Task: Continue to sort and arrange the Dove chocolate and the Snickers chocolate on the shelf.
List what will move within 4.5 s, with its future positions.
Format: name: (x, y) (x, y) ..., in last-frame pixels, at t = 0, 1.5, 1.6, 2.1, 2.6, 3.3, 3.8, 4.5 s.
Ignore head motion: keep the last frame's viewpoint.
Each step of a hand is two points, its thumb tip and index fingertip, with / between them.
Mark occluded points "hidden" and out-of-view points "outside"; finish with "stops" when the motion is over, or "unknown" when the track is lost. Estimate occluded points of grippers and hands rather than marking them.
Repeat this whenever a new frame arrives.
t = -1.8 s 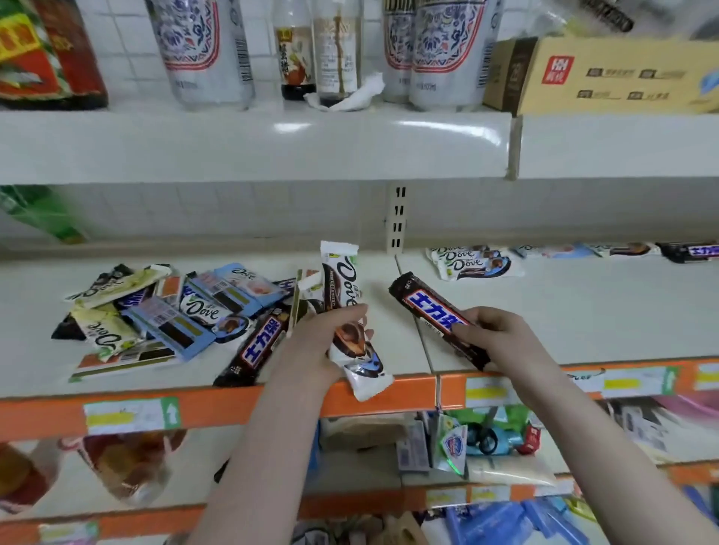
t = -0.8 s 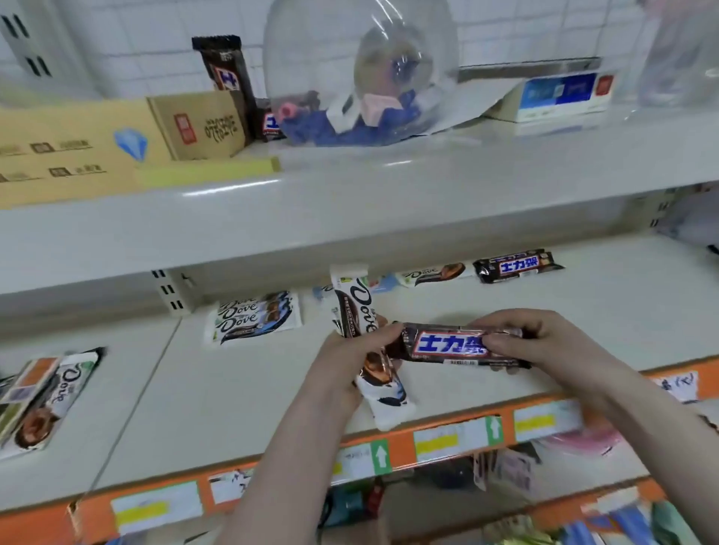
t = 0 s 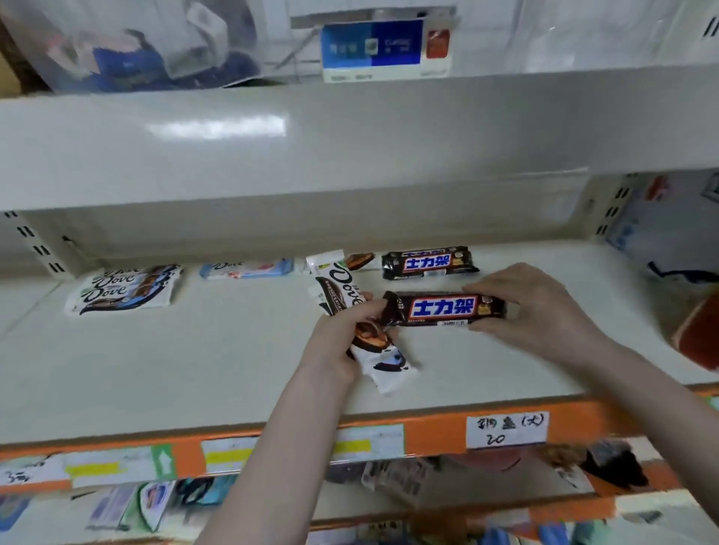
brown Snickers bar: (443, 308) (422, 280) (430, 276) (453, 275) stops
white and brown Dove bar: (357, 315) (365, 307) (353, 304) (338, 308) (324, 305) (335, 270) stops
white and blue Dove bar: (371, 346) (348, 336) (334, 332) (285, 344) (278, 346) (266, 341) (267, 339) (205, 332)
left hand: (391, 310)/(384, 307) (358, 287)/(371, 289) (345, 286)/(354, 281) (300, 296)/(307, 294) (290, 305)/(293, 309) (272, 302)/(267, 304) (237, 291)/(266, 297) (154, 290)/(192, 282)
right hand: (471, 327)/(463, 293) (425, 272)/(417, 272) (404, 285)/(395, 289) (361, 305)/(350, 293) (357, 320)/(350, 292) (353, 273)/(354, 259) (355, 273)/(350, 253) (255, 337)/(239, 327)

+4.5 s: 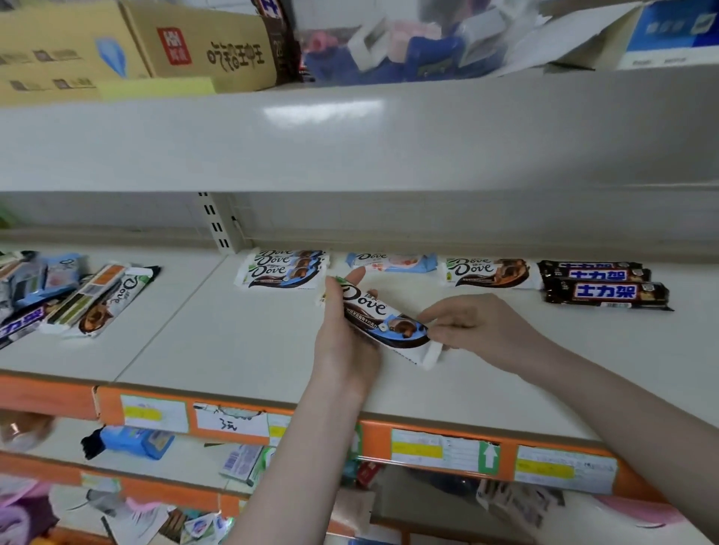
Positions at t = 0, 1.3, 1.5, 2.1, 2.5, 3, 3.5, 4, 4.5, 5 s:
white and blue Dove bar: (382, 320) (280, 283) stops
white and brown Dove bar: (115, 300) (115, 300) (115, 300) (115, 300) (115, 300) (115, 300) (115, 300) (118, 305) (107, 306) (98, 312)
white and brown Dove bar: (85, 297) (85, 297) (85, 297) (85, 297) (85, 297) (85, 297) (85, 297) (114, 290) (101, 293) (94, 286)
left hand: (341, 274)/(373, 270) (251, 293)/(258, 265) (251, 296)/(257, 268) (247, 293)/(255, 268) (203, 295)/(200, 276) (51, 320)/(25, 318) outside (23, 300)/(21, 279) (11, 295)/(2, 299) (16, 311)/outside
right hand: (429, 332)/(414, 321) (318, 306)/(314, 282) (317, 298)/(313, 280) (310, 295)/(308, 272) (285, 297)/(297, 291) (131, 316)/(149, 297) (53, 299)/(111, 290) (100, 307)/(132, 288) (90, 312)/(115, 290) (81, 290)/(110, 276)

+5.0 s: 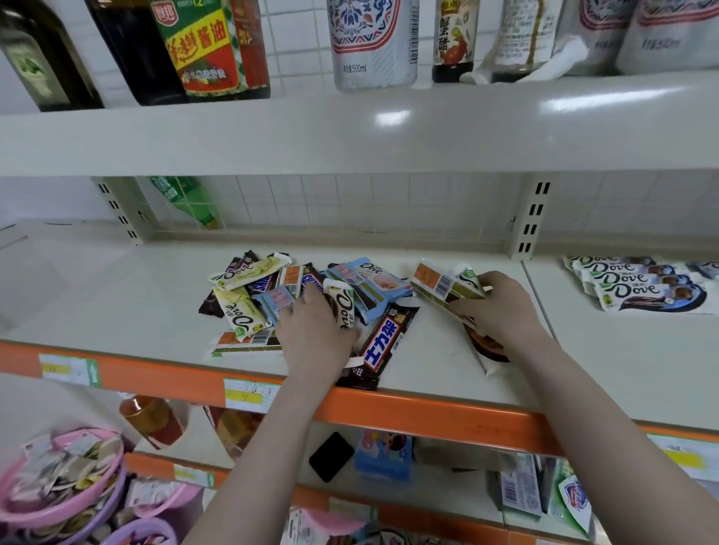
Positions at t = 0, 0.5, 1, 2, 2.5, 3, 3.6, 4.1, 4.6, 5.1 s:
white and brown Dove bar: (481, 326) (490, 325) (576, 328) outside outside outside outside outside outside outside
white and brown Dove bar: (454, 296) (463, 282) (518, 296) outside outside outside outside outside outside outside
white and blue Dove bar: (342, 315) (363, 309) (478, 317) (695, 336) outside outside hidden hidden hidden hidden
left hand: (359, 322)/(318, 299) (370, 286)/(372, 277) (495, 280)/(463, 266) (685, 303)/(702, 307) outside outside outside outside outside outside
right hand: (451, 300)/(466, 284) (477, 289)/(481, 287) (540, 314)/(543, 281) outside outside outside outside outside outside outside

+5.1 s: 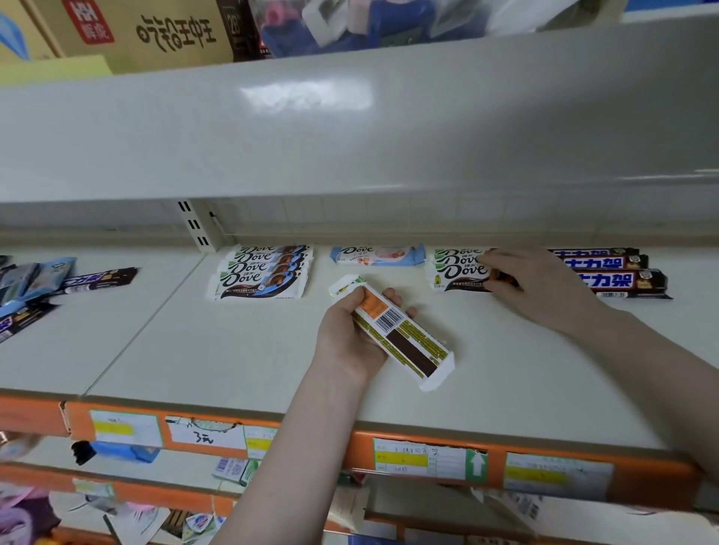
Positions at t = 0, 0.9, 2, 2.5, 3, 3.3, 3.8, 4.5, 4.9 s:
white and brown Dove bar: (395, 331) (404, 305) (463, 316) (482, 290) (479, 289) (479, 288) (489, 288) stops
white and blue Dove bar: hidden (377, 322) (410, 351) (405, 350) (403, 349) (399, 341) (318, 316) (238, 311) (253, 295)
left hand: (373, 289)/(380, 287) (355, 255)/(379, 279) (423, 308)/(433, 308) (415, 308)/(417, 309) (410, 309)/(412, 307) (377, 290)/(402, 300) (275, 270)/(319, 272) (201, 322)/(195, 299) (209, 301)/(207, 277)
right hand: (489, 282)/(481, 259) (451, 315)/(427, 301) (490, 345)/(474, 302) (516, 304)/(503, 274) (512, 306)/(500, 276) (511, 304)/(501, 279) (352, 329)/(343, 303) (282, 304)/(279, 292) (299, 290)/(294, 281)

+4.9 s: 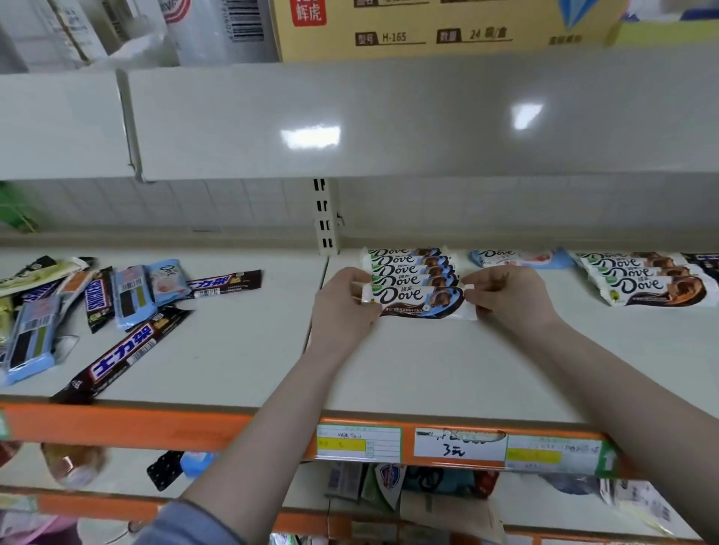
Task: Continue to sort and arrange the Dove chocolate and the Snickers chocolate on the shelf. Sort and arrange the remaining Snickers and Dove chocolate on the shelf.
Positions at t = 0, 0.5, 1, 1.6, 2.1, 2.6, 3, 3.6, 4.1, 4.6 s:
brown Snickers bar: (218, 283) (218, 283) (218, 283) (218, 283) (210, 286) (211, 287) (214, 299) (221, 319) (207, 331) (324, 346)
brown Snickers bar: (122, 354) (122, 354) (122, 354) (122, 354) (135, 343) (94, 300) (153, 284) (167, 307) (141, 328) (252, 352)
light blue Dove bar: (133, 296) (133, 296) (133, 296) (133, 296) (133, 296) (133, 296) (125, 281) (149, 272) (105, 300) (231, 311)
left hand: (378, 305)/(372, 280) (370, 301)/(375, 280) (332, 335)/(316, 307) (155, 356)/(102, 334) (131, 357)/(113, 340) (94, 316)/(77, 316) (146, 281)/(128, 295) (173, 300)/(161, 299) (142, 307)/(140, 297) (275, 300)/(272, 307)
right hand: (468, 293)/(462, 284) (468, 285)/(462, 271) (422, 352)/(430, 323) (226, 330)/(238, 300) (208, 298)/(214, 270) (205, 287)/(222, 280) (197, 300)/(230, 292) (217, 316)/(237, 301) (230, 330)/(226, 319) (360, 344)/(347, 330)

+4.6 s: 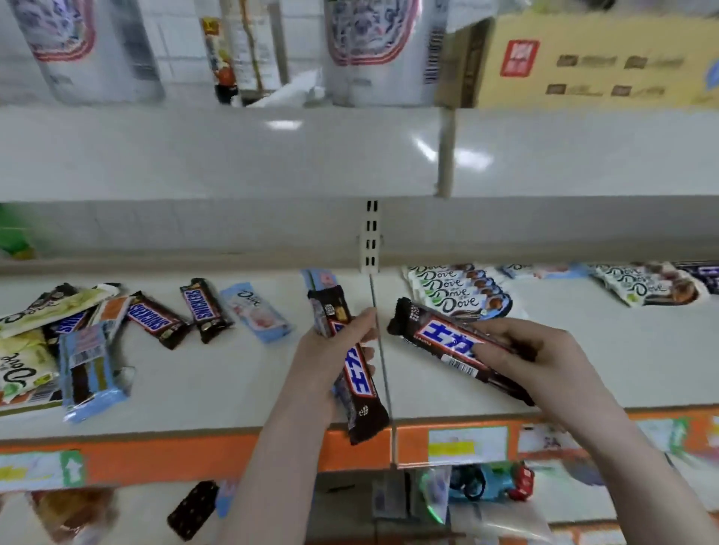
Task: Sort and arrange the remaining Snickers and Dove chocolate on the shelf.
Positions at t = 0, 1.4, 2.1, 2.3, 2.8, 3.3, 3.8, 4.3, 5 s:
brown Snickers bar: (461, 349) outside outside outside outside outside stops
brown Snickers bar: (351, 365) outside outside outside outside outside outside outside outside
light blue Dove bar: (330, 326) outside outside outside outside outside outside outside outside
left hand: (377, 313)/(369, 320) outside outside outside outside outside outside outside outside
right hand: (473, 348)/(461, 335) outside outside outside outside outside outside outside outside

